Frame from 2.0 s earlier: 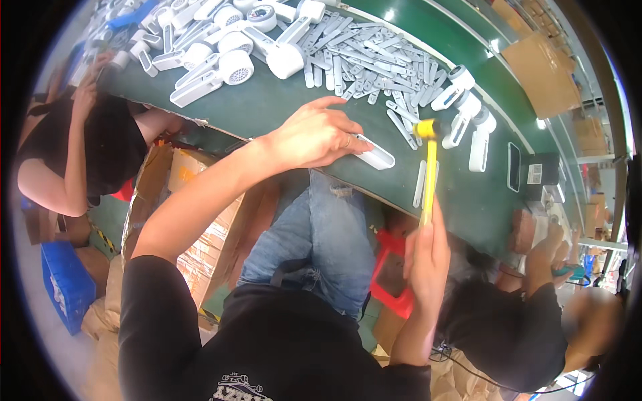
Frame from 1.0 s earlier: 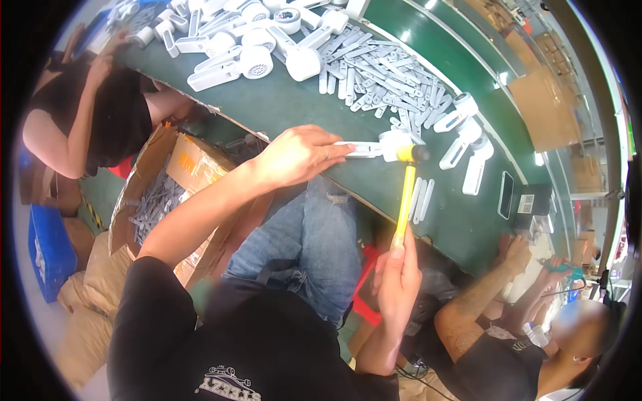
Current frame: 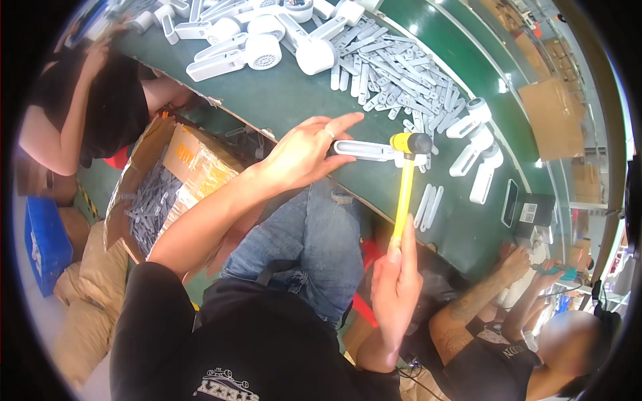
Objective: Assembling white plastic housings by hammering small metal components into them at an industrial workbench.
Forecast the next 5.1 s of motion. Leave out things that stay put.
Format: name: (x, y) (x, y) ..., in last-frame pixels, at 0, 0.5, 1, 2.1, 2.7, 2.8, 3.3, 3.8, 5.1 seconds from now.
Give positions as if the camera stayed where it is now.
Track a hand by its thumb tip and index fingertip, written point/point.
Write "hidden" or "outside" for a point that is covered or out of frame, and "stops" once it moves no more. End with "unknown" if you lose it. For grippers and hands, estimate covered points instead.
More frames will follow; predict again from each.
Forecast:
yellow mallet: (405, 190) (420, 192) (423, 199) (495, 194) (409, 163) (424, 161) (486, 209) (457, 177) (441, 219)
white plastic housing: (485, 174) (485, 174) (485, 174) (483, 172) (366, 166) (372, 167) (361, 161) (377, 172) (379, 177)
left hand: (345, 159)/(361, 127) (347, 161)/(359, 146) (350, 158)/(362, 147) (171, 36)/(165, 33) (324, 163)/(348, 128) (362, 169)/(376, 148) (401, 118)/(397, 112) (382, 179)/(402, 160) (374, 180)/(388, 180)
right hand: (387, 249)/(401, 217) (402, 244)/(416, 215) (397, 251)/(416, 224) (469, 194)/(486, 202) (396, 202)/(402, 193) (400, 202)/(412, 186) (457, 216)/(455, 208) (413, 195)/(409, 194) (427, 262)/(435, 237)

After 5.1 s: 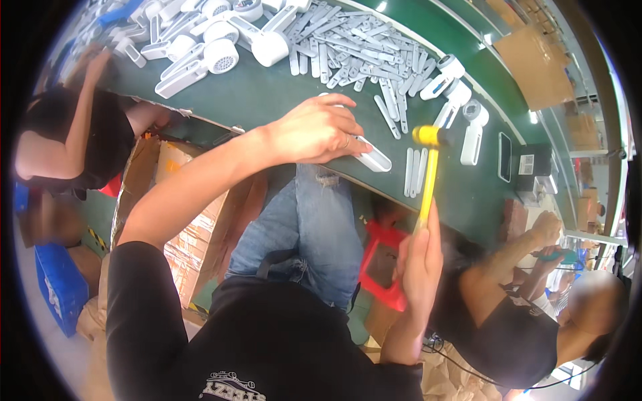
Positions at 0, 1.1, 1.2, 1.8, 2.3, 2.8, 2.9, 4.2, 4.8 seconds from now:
yellow mallet: (429, 180) (440, 196) (437, 194) (404, 160) (412, 160) (407, 161) (384, 160) (461, 193) (503, 153)
white plastic housing: (361, 150) (367, 153) (357, 140) (358, 124) (361, 124) (360, 125) (357, 123) hidden hidden
white plastic housing: (472, 132) (472, 132) (472, 132) (472, 132) (472, 132) (472, 132) (472, 132) (472, 132) (482, 141)
flat gray strip: (373, 157) (367, 164) (345, 156) (336, 122) (339, 121) (336, 122) (330, 121) hidden hidden
left hand: (352, 153)/(366, 150) (364, 156)/(376, 156) (346, 151)/(357, 146) (319, 137)/(330, 120) (320, 135)/(331, 120) (319, 137)/(331, 114) (322, 134)/(329, 93) (139, 29)/(134, 27) (172, 100)/(172, 81)
right hand: (422, 227)/(428, 201) (419, 245)/(425, 217) (424, 245)/(431, 216) (392, 226)/(403, 194) (391, 229)/(409, 195) (383, 231)/(398, 196) (374, 226)/(389, 188) (445, 233)/(456, 212) (477, 163)/(474, 175)

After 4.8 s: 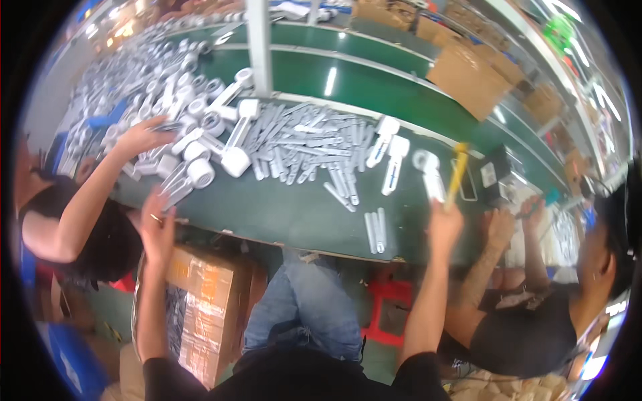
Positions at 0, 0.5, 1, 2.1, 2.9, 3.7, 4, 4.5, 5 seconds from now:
yellow mallet: (456, 178) (350, 202) (436, 201) (448, 215) (455, 211) (349, 188) (357, 194) (384, 240) (393, 251)
white plastic housing: (431, 177) (315, 226) (308, 223) (308, 223) (308, 223) (312, 224) (315, 225) (320, 224) (325, 233)
flat gray strip: hidden hidden (343, 197) (409, 225) (407, 221) (328, 227) (327, 229) (334, 228) (337, 240)
flat gray strip: hidden hidden (367, 104) (351, 103) hidden hidden hidden hidden hidden
left hand: (169, 210)/(166, 194) (316, 238)/(322, 213) (330, 190)/(331, 182) (343, 103)/(352, 97) (308, 199)/(315, 179) (311, 232)/(311, 224) (310, 231)/(315, 223) (317, 231)/(326, 224) (322, 230)/(339, 230)
right hand: (435, 198)/(437, 209) (344, 240)/(350, 229) (409, 222)/(409, 214) (415, 236)/(414, 241) (417, 236)/(415, 227) (343, 229)/(343, 222) (341, 226)/(339, 228) (387, 286)/(390, 263) (390, 295)/(394, 271)

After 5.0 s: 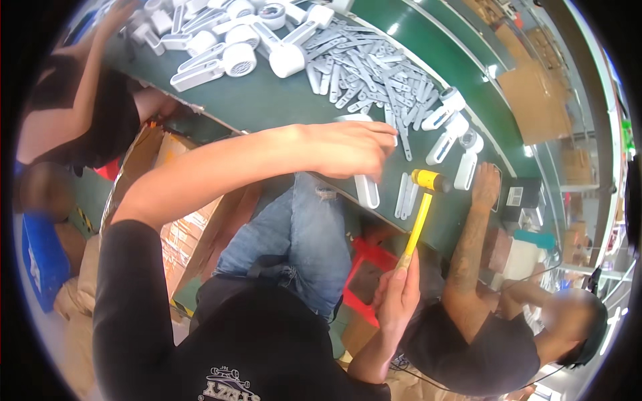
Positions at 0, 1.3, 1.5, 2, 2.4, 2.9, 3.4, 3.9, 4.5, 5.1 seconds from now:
yellow mallet: (418, 223) (373, 193) (384, 183) (462, 168) (472, 144) (370, 140) (438, 167) (440, 164) (394, 132) (403, 146)
white plastic housing: (363, 175) (355, 148) (354, 143) (215, 9) hidden hidden hidden hidden hidden hidden
white plastic housing: (447, 139) (447, 139) (447, 139) (447, 139) (458, 141) (344, 151) (364, 155) (364, 155) (344, 156) (356, 164)
flat gray strip: (367, 187) (339, 151) (340, 146) hidden hidden hidden hidden hidden hidden hidden
flat gray strip: hidden hidden hidden hidden hidden hidden (364, 95) (370, 166) (353, 165) (364, 171)
left hand: (355, 170)/(372, 177) (329, 162)/(333, 127) (319, 159)/(325, 129) (199, 27)/(196, 14) (197, 48)/(200, 27) (314, 90)/(328, 75) (347, 89)/(358, 82) (359, 167)/(362, 143) (336, 161)/(344, 146) (345, 167)/(358, 163)
right hand: (399, 267)/(409, 243) (372, 245)/(383, 214) (376, 238)/(387, 210) (430, 191)/(444, 185) (446, 158)/(446, 169) (365, 188)/(371, 173) (409, 203)/(416, 187) (386, 184)/(382, 183) (369, 171)/(372, 173) (381, 182)/(381, 177)

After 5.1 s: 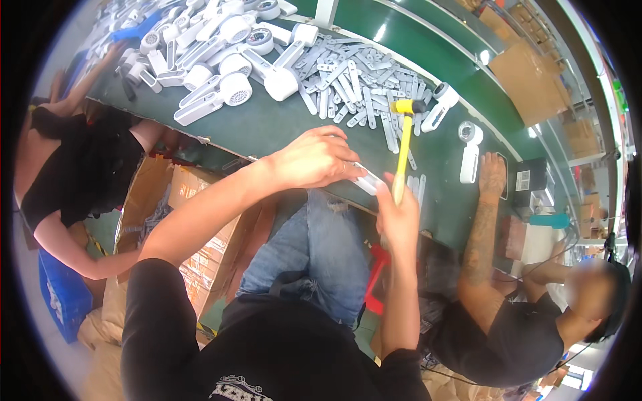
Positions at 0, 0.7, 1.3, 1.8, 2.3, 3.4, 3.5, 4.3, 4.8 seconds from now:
yellow mallet: (403, 150) (406, 225) (390, 220) (403, 164) (465, 189) (455, 169) (454, 169) (435, 170) (411, 152)
flat gray strip: (408, 195) (408, 195) (408, 195) (408, 195) (408, 195) (400, 178) (401, 177) (382, 175) (371, 173)
left hand: (349, 179)/(361, 173) (350, 177)/(361, 171) (347, 174)/(372, 138) (342, 185)/(360, 174) (358, 168)/(364, 146) (362, 174)/(374, 152) (351, 173)/(365, 147) (357, 184)/(356, 179) (352, 174)/(353, 171)
right hand: (386, 189)/(387, 184) (397, 269)/(409, 241) (387, 260)/(398, 234) (377, 191)/(373, 190) (431, 212)/(437, 202) (412, 193)/(408, 188) (411, 193)/(408, 188) (390, 192)/(387, 189) (382, 185)/(379, 186)

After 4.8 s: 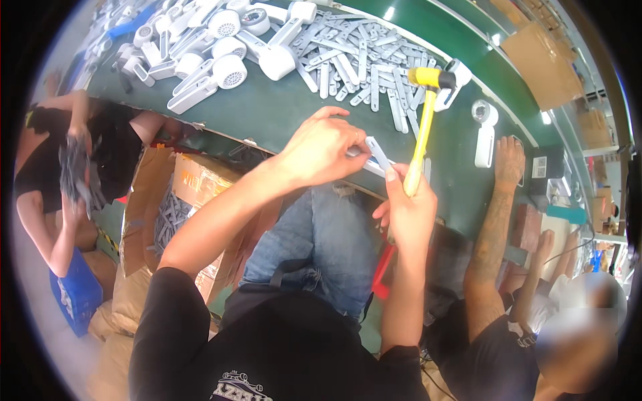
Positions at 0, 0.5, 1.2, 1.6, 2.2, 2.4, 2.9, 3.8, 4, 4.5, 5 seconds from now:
yellow mallet: (422, 132) (421, 124) (446, 131) (390, 121) (412, 132) (414, 153) (428, 215) (437, 182) (400, 177) (389, 187) (475, 154)
white plastic housing: (361, 160) (362, 159) (352, 153) (355, 157) (362, 160) (363, 160) (368, 160) (380, 143) (375, 143) (376, 149) (379, 57)
flat gray strip: (379, 155) (380, 151) (398, 163) (365, 162) (374, 164) (375, 165) (380, 165) (363, 145) (361, 143) (353, 151) (358, 63)
left hand: (358, 156)/(359, 153) (357, 168)/(369, 160) (348, 160)/(359, 134) (347, 163)/(357, 145) (357, 167)/(370, 157) (354, 166)/(365, 159) (359, 163)/(371, 157) (346, 162)/(359, 144) (343, 159)/(356, 145) (344, 166)/(341, 107) (352, 77)/(350, 55)
right hand: (391, 169)/(388, 169) (392, 163)/(389, 166) (412, 173)/(410, 162) (383, 163)/(382, 157) (383, 162)/(382, 165) (411, 199)/(412, 178) (411, 265)/(423, 237) (418, 248)/(433, 215) (396, 236)/(409, 205) (392, 247)/(401, 213) (460, 194)/(470, 175)

